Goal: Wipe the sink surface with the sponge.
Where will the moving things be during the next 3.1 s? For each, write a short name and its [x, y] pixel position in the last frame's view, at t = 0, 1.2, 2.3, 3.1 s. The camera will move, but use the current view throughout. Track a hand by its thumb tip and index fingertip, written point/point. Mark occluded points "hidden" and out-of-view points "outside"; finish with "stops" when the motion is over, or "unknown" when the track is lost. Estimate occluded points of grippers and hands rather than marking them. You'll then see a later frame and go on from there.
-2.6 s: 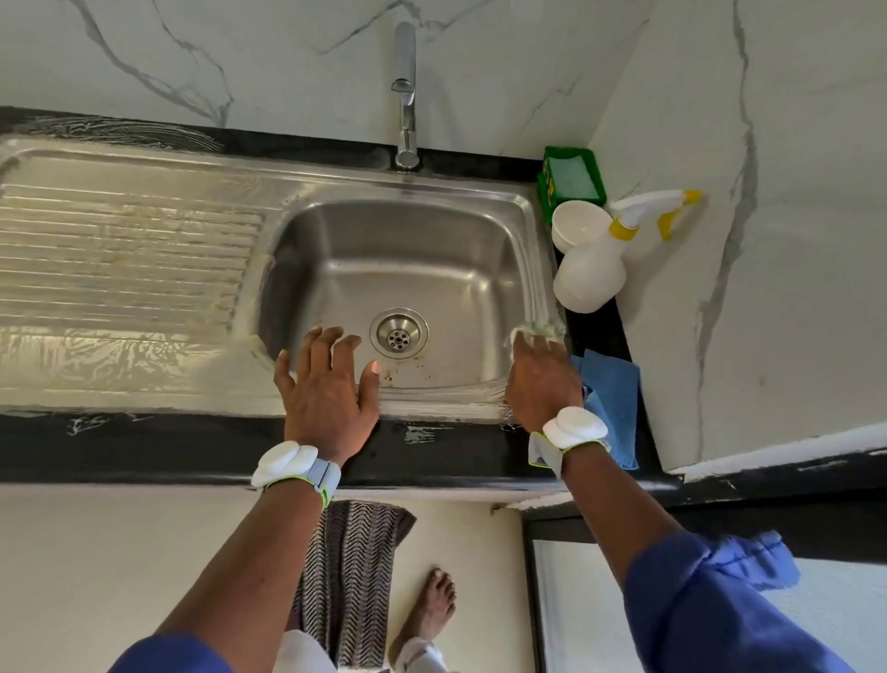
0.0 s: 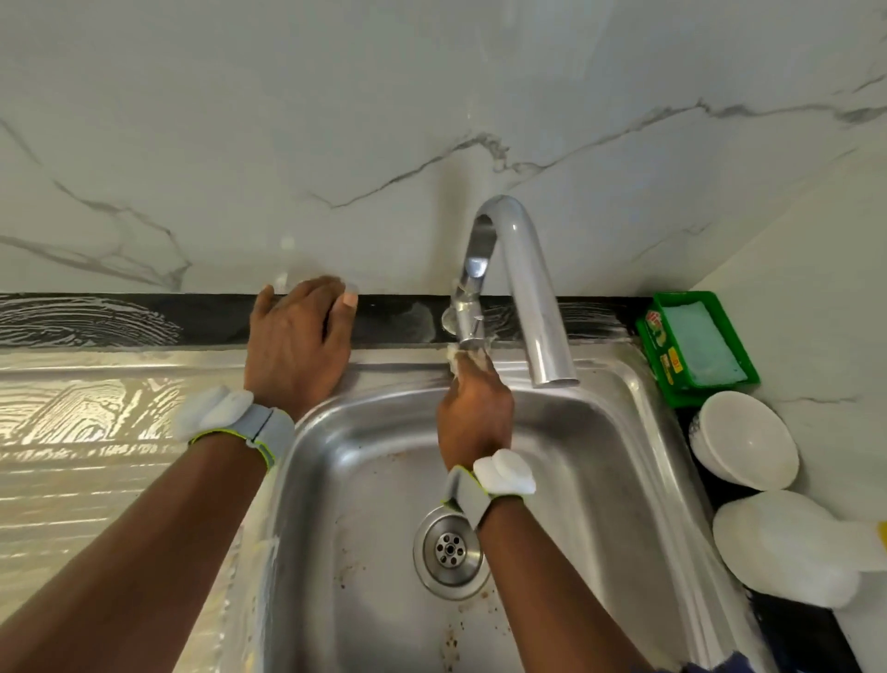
green scouring sponge: [464, 357] [188, 311] [430, 383] [651, 475]
left hand: [348, 295]/[350, 301] [97, 350]/[113, 340] [377, 369]/[377, 362] [397, 371]/[386, 349]
right hand: [466, 384]/[466, 360] [180, 368]/[174, 317] [446, 413]/[427, 382] [652, 545]/[645, 512]

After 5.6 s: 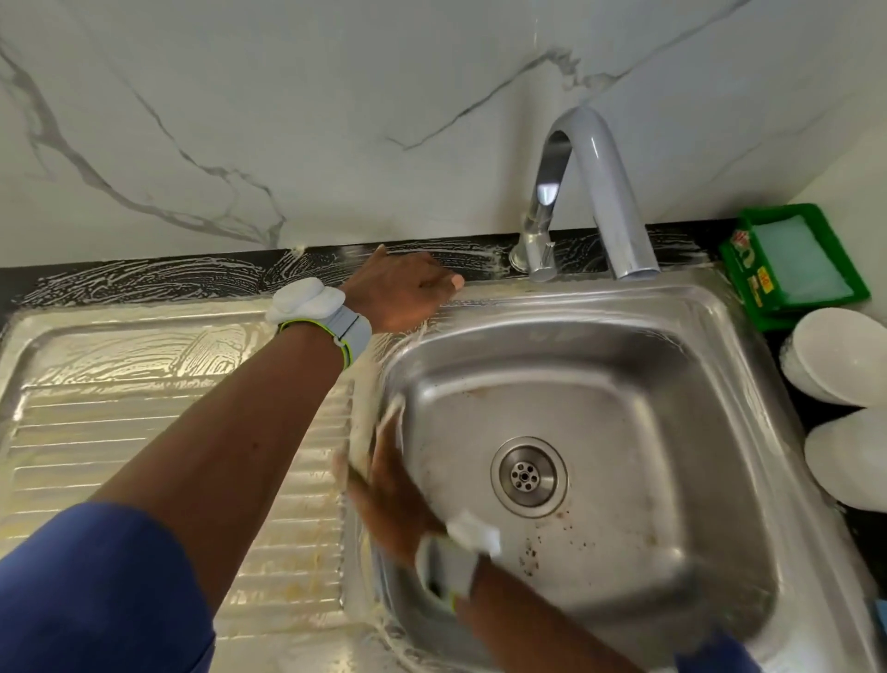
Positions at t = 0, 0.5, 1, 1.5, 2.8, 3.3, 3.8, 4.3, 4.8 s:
green scouring sponge: hidden hidden [458, 355] [504, 394] [455, 386] [416, 494] [446, 595] [430, 392] [618, 415]
left hand: [460, 276]/[453, 290] [465, 271]/[459, 284] [471, 270]/[469, 280] [469, 271]/[467, 278] [464, 279]/[467, 271] [469, 288]/[473, 272] [473, 290]/[474, 278] stops

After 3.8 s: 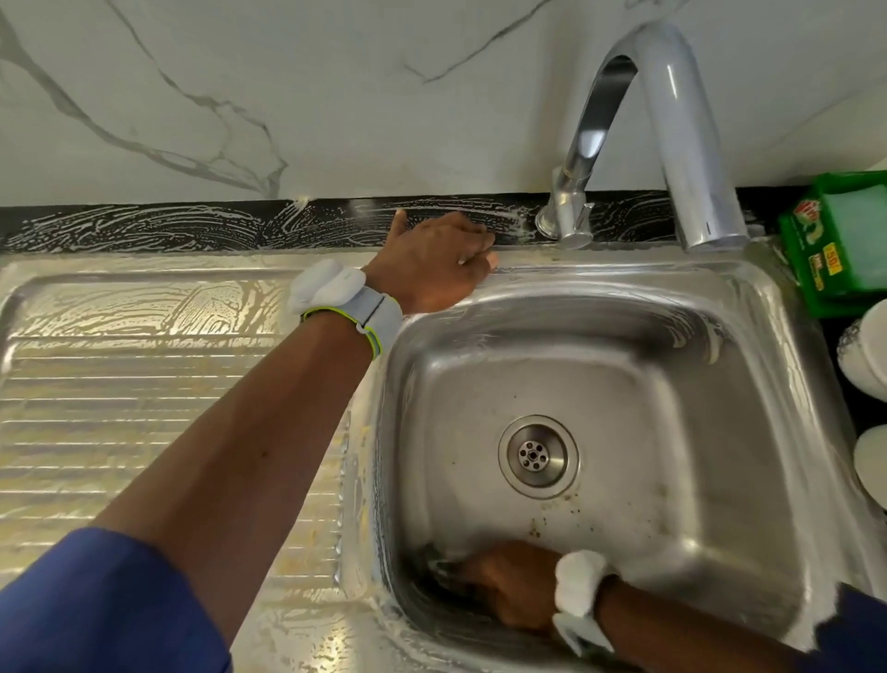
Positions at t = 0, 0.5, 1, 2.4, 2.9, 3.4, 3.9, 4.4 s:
green scouring sponge: [446, 569] [439, 362] [638, 396] [622, 382] [625, 387] [542, 573] [553, 388] [466, 448]
left hand: [493, 254]/[494, 240] [496, 255]/[493, 237] [497, 249]/[495, 232] [502, 260]/[490, 244] [502, 266]/[490, 247] [502, 268]/[490, 243] stops
right hand: [474, 582]/[440, 554] [415, 404]/[427, 362] [573, 392]/[620, 371] [627, 421]/[618, 416] [635, 421]/[613, 387] [531, 569]/[543, 562] [547, 405]/[547, 392] [476, 462]/[469, 452]

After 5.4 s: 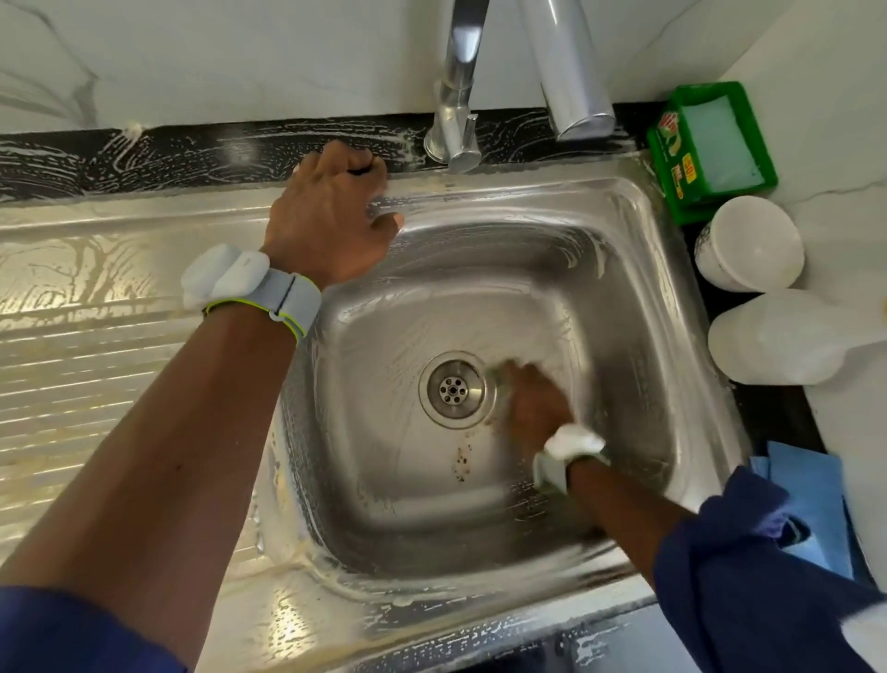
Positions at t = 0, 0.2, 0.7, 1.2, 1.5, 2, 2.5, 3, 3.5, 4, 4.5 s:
green scouring sponge: [499, 377] [483, 384] [417, 468] [462, 482] [525, 377] [458, 348] [490, 304] [562, 205] outside outside outside
left hand: [394, 213]/[382, 170] [394, 213]/[380, 172] [397, 212]/[382, 169] [398, 213]/[381, 163] [396, 216]/[379, 164] [396, 227]/[374, 163] [396, 228]/[377, 163] [395, 218]/[378, 161] [406, 230]/[380, 168] [412, 221]/[383, 172] [409, 221]/[382, 166]
right hand: [521, 396]/[506, 373] [492, 412]/[471, 404] [441, 485]/[431, 493] [481, 484]/[466, 467] [526, 389]/[531, 367] [476, 357]/[473, 344] [437, 429]/[447, 391] [545, 242]/[560, 223] [510, 46]/[495, 70] outside outside

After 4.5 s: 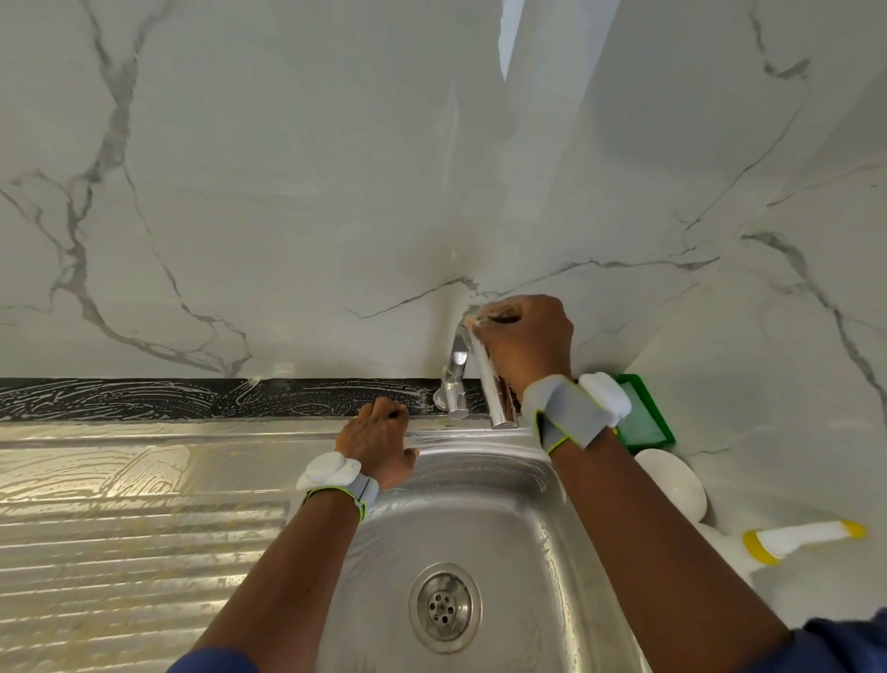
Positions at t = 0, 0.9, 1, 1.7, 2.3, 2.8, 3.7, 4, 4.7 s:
green scouring sponge: [475, 319] [465, 339] [477, 377] [468, 322] [468, 321] [470, 316] [455, 364] [468, 390] [468, 390]
right hand: [477, 319]/[475, 318] [456, 317]/[464, 325] [468, 364]/[484, 363] [493, 333]/[472, 321] [492, 324]/[466, 315] [481, 342]/[485, 343] [455, 392]/[453, 381] [468, 418]/[474, 401] [460, 403]/[464, 408]

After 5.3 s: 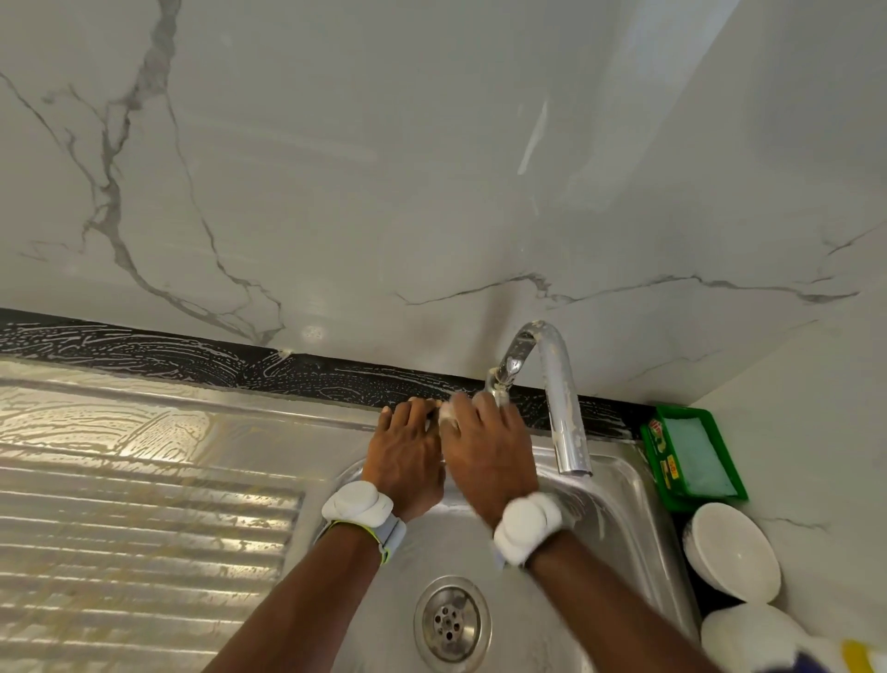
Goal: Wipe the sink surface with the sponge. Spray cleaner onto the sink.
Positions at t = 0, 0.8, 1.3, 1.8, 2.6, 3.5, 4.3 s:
green scouring sponge: [452, 415] [513, 462] [653, 516] [701, 434] [696, 452] stops
white spray bottle with yellow trigger: [776, 642] [776, 642] [776, 642] [776, 642] [776, 642] [746, 602] outside
left hand: [443, 464]/[440, 412] [451, 463]/[444, 396] [494, 530]/[488, 470] [499, 537]/[495, 500] [481, 614]/[472, 572] outside outside
right hand: [469, 431]/[465, 429] [527, 491]/[502, 477] [673, 528]/[657, 502] [699, 450]/[697, 452] [588, 635]/[601, 654] [851, 659]/[837, 660] outside

